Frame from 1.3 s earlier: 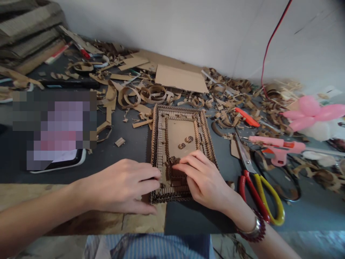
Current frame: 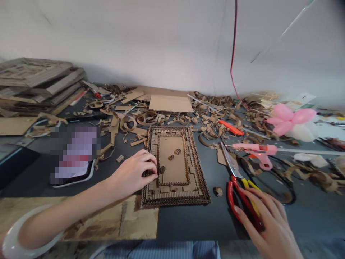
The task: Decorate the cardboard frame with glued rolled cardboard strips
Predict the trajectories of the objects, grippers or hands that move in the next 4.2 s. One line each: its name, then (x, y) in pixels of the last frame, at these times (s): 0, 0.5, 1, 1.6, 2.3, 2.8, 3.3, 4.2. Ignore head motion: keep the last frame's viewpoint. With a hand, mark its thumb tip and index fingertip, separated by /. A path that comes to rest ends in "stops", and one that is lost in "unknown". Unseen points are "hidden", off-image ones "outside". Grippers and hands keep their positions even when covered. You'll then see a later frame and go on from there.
rectangular cardboard piece: (115, 123) (115, 123) (115, 123) (115, 123) (116, 124) (116, 125) (114, 120) (149, 129)
short flat cardboard strip: (139, 142) (139, 142) (138, 143) (139, 154) stops
curved cardboard scrap: (106, 151) (106, 151) hidden hidden (108, 147) (116, 159) stops
left hand: (158, 174)/(156, 177) (136, 129)/(135, 132) (133, 147)/(135, 144) unknown

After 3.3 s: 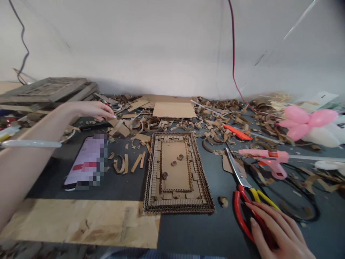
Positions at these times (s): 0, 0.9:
rectangular cardboard piece: (120, 127) (150, 136)
left hand: (118, 116)/(113, 116) (138, 148)/(139, 149)

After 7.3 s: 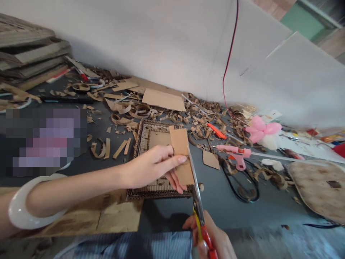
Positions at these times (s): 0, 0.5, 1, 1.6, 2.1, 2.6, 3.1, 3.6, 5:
red and yellow handled scissors: hidden (199, 200) (202, 206) (200, 206) (194, 189) (230, 188) (226, 181) stops
rectangular cardboard piece: (182, 155) (184, 158) (188, 169) (188, 169) (179, 163) (143, 140) (116, 122) stops
thin cardboard sliver: hidden hidden hidden hidden hidden (172, 161) (172, 161) (170, 164) (162, 166)
left hand: (191, 160)/(189, 173) (194, 163)/(193, 181) (193, 161)/(188, 173) (196, 163)/(189, 176) (186, 157)/(178, 169) (140, 121)/(130, 112) (145, 162)/(142, 162) (152, 164)/(154, 166) (152, 169)/(153, 174)

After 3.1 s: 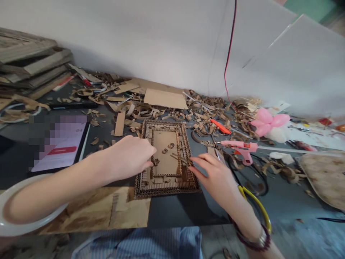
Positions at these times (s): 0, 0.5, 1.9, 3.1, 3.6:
thin cardboard sliver: (177, 158) (175, 161) (166, 164) (167, 168) (167, 167)
left hand: (150, 161)/(147, 161) (157, 163)/(159, 165) (157, 168)/(159, 172) stops
right hand: (194, 166)/(192, 161) (187, 159)/(181, 160) (172, 161)/(168, 163) (172, 166)/(172, 165) (176, 161)/(171, 163)

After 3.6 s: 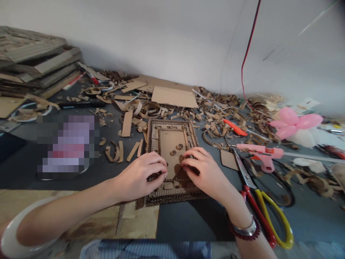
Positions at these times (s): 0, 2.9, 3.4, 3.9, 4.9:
right hand: (187, 165)/(181, 167) (183, 164)/(179, 166) (184, 164)/(179, 167) (184, 165)/(179, 168) (259, 208)/(259, 201)

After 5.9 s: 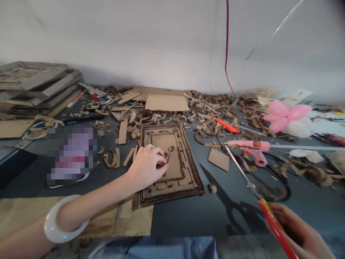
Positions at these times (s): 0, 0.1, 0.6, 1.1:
red and yellow handled scissors: (254, 191) (246, 190) (238, 189) (237, 189)
right hand: (265, 222)/(259, 207) (257, 219)/(253, 205) (250, 219)/(247, 202) (249, 221)/(243, 209)

